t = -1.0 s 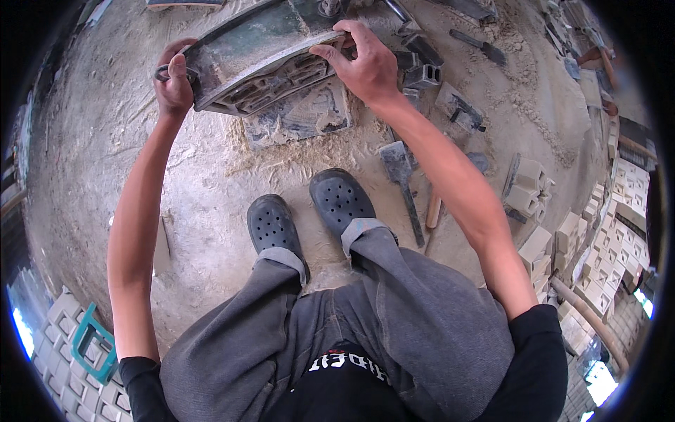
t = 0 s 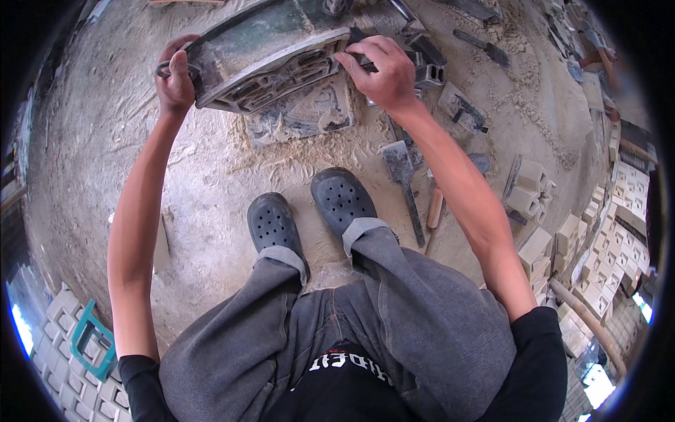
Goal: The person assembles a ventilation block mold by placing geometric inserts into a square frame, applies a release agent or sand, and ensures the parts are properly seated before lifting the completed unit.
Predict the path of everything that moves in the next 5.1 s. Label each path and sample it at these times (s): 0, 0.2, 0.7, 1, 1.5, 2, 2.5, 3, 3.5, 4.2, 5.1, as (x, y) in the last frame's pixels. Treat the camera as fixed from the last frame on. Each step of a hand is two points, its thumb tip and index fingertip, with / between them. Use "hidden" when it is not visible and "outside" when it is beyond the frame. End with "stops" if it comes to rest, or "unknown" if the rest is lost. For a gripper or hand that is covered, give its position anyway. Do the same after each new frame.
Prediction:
square metal block mold with star pattern: (271, 56) (268, 57) (270, 57) (279, 54) (271, 55) (269, 53) (266, 41) (258, 34) stops
flat rectangular metal plate: hidden hidden hidden (420, 111) (411, 114) (414, 118) (435, 129) (427, 135) (428, 145) (332, 31) (332, 32)
left hand: (181, 52)/(195, 38) (180, 52)/(194, 38) (182, 50)/(197, 35) (179, 51)/(194, 37) (179, 51)/(194, 38) (180, 26)/(196, 23) outside/(178, 7) outside/(177, 10) outside/(176, 5) outside/(158, 12) (183, 0)/(154, 13)
right hand: (342, 56)/(350, 50) (319, 50)/(351, 39) (370, 43)/(373, 45) (416, 104)/(419, 107) (399, 96)/(423, 91) (408, 96)/(426, 93) (438, 122)/(435, 104) (437, 145)/(436, 124) (433, 150)/(438, 142) (345, 39)/(341, 49) (327, 26)/(332, 39)

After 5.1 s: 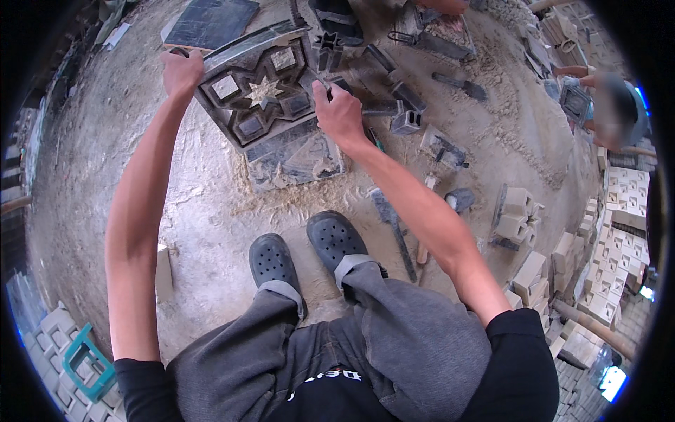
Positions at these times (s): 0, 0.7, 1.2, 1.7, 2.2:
left hand: (196, 50)/(171, 58) (196, 52)/(173, 60) (192, 58)/(167, 67) (192, 61)/(166, 71) (195, 72)/(168, 75)
right hand: (318, 83)/(322, 94) (313, 93)/(327, 83) (313, 84)/(333, 64) (314, 84)/(314, 55) (305, 110)/(317, 79)

